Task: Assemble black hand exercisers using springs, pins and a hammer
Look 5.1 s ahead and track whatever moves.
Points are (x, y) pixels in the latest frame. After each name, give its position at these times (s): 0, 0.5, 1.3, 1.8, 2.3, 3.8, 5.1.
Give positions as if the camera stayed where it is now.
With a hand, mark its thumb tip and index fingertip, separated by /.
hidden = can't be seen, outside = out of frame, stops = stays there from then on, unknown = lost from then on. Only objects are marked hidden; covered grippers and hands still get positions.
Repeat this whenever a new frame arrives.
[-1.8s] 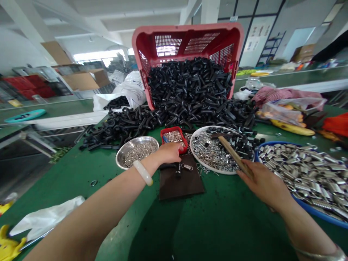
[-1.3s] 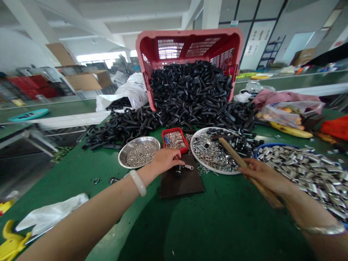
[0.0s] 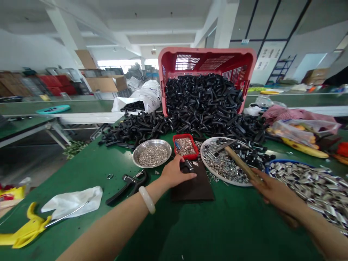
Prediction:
black exerciser handle with spring attached: (185, 167) (198, 173) (195, 181) (203, 183) (198, 183) (197, 187) (190, 174)
black plastic mating handle: hidden hidden (116, 141) (188, 167) hidden (189, 184) hidden
left hand: (195, 174)/(184, 161) (181, 146)/(177, 148) (127, 120)/(129, 119) (194, 165)/(188, 162) unknown
right hand: (252, 178)/(250, 169) (206, 161)/(207, 164) (197, 166)/(199, 165) (203, 164)/(205, 167) (200, 163)/(202, 166) (197, 169)/(196, 168) (185, 148)/(186, 148)

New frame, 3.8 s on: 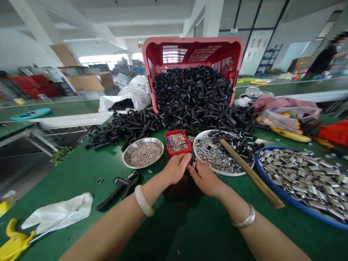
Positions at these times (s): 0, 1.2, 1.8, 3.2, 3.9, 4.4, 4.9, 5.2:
black exerciser handle with spring attached: (189, 183) (183, 171) (177, 171) (185, 174) (185, 178) (184, 168) (179, 175) (179, 176)
black plastic mating handle: (182, 181) hidden (172, 164) (183, 164) (174, 162) (182, 158) (175, 166) (175, 166)
left hand: (190, 153)/(191, 166) (190, 184)/(186, 158) (179, 147)/(178, 144) (191, 177)/(185, 167) (189, 183)/(186, 164) (189, 167)/(184, 167) (182, 162)/(178, 164) (179, 161)/(172, 159)
right hand: (188, 165)/(188, 164) (177, 145)/(178, 144) (181, 143)/(180, 142) (198, 162)/(198, 163) (204, 171)/(195, 164) (195, 165)/(193, 162) (189, 161)/(190, 164) (190, 162)/(193, 164)

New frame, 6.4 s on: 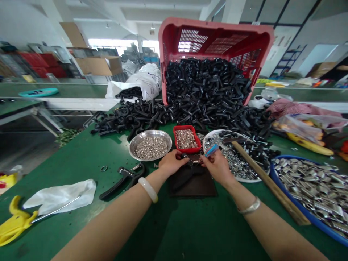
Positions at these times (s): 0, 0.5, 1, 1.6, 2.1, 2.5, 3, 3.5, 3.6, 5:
small blue tool: (210, 152) (208, 151) (208, 149) (179, 140) (184, 133) stops
left hand: (189, 158)/(182, 155) (189, 158)/(182, 155) (189, 158)/(182, 156) (162, 153)/(161, 152) (157, 148)/(157, 149) (157, 148)/(157, 148) (162, 146)/(162, 146) (188, 161)/(189, 160) stops
right hand: (202, 155)/(206, 152) (198, 154)/(203, 151) (199, 151)/(204, 150) (174, 139)/(178, 140) unknown

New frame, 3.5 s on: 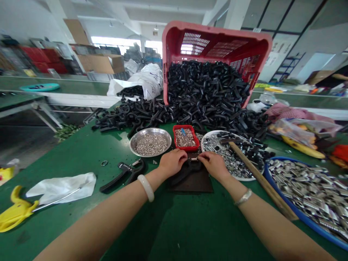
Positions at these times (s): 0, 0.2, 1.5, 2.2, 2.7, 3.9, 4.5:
black plastic mating handle: (184, 163) (184, 164) (185, 165) (177, 164) (179, 163) (185, 165) (185, 165)
left hand: (186, 159)/(186, 159) (185, 159)/(186, 158) (186, 157)/(187, 157) (183, 154)/(183, 154) (180, 156)/(181, 155) (190, 160)/(199, 152) (187, 163)/(199, 156)
right hand: (199, 157)/(198, 158) (200, 157)/(198, 158) (200, 157)/(196, 156) (191, 161)/(190, 162) (193, 163)/(190, 164) (198, 173)/(192, 164) (204, 171)/(198, 161)

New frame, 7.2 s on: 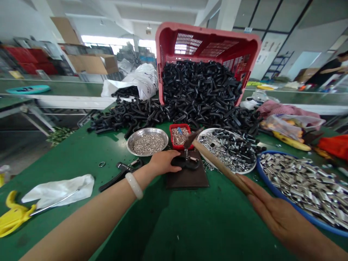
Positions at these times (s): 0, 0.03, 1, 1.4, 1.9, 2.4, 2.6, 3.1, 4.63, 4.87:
wooden-handled hammer: (225, 169) (226, 168) (243, 168) (249, 168) stops
black exerciser handle with spring attached: (183, 163) (183, 163) (123, 180) stops
black plastic mating handle: (178, 157) (178, 158) (113, 175) (107, 181) stops
steel coil spring: hidden hidden hidden hidden hidden hidden hidden (288, 169) (225, 153) (229, 148)
left hand: (179, 169)/(180, 154) (179, 169)/(180, 154) (127, 175)/(120, 170) (184, 174)/(181, 168) (199, 170)/(196, 169) (223, 164)/(222, 163) (227, 167)/(226, 165) (227, 166)/(227, 166) (209, 167)/(211, 163) (196, 149)/(198, 151)

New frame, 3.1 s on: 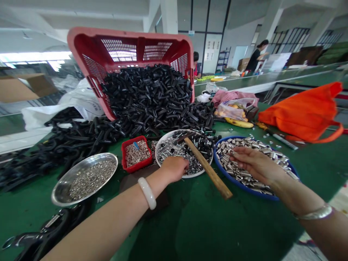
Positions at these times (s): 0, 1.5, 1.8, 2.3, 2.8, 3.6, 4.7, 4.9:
steel coil spring: (233, 154) (159, 167) (163, 160) (185, 159) (188, 159) (128, 179) (132, 182) (127, 177)
black plastic exerciser handle: hidden hidden hidden (149, 131) (141, 122) (135, 201) (126, 208) (129, 198)
left hand: (185, 170)/(186, 169) (159, 184)/(160, 178) (142, 166)/(145, 169) (150, 137)/(149, 135) (143, 122)/(145, 123) (132, 178)/(145, 198) (128, 181)/(133, 197) (125, 179)/(133, 187)
right hand: (234, 155)/(232, 151) (161, 170)/(155, 162) (163, 162)/(160, 152) (184, 161)/(183, 154) (188, 160)/(187, 154) (128, 181)/(125, 171) (145, 179)/(144, 172) (141, 199)/(138, 191)

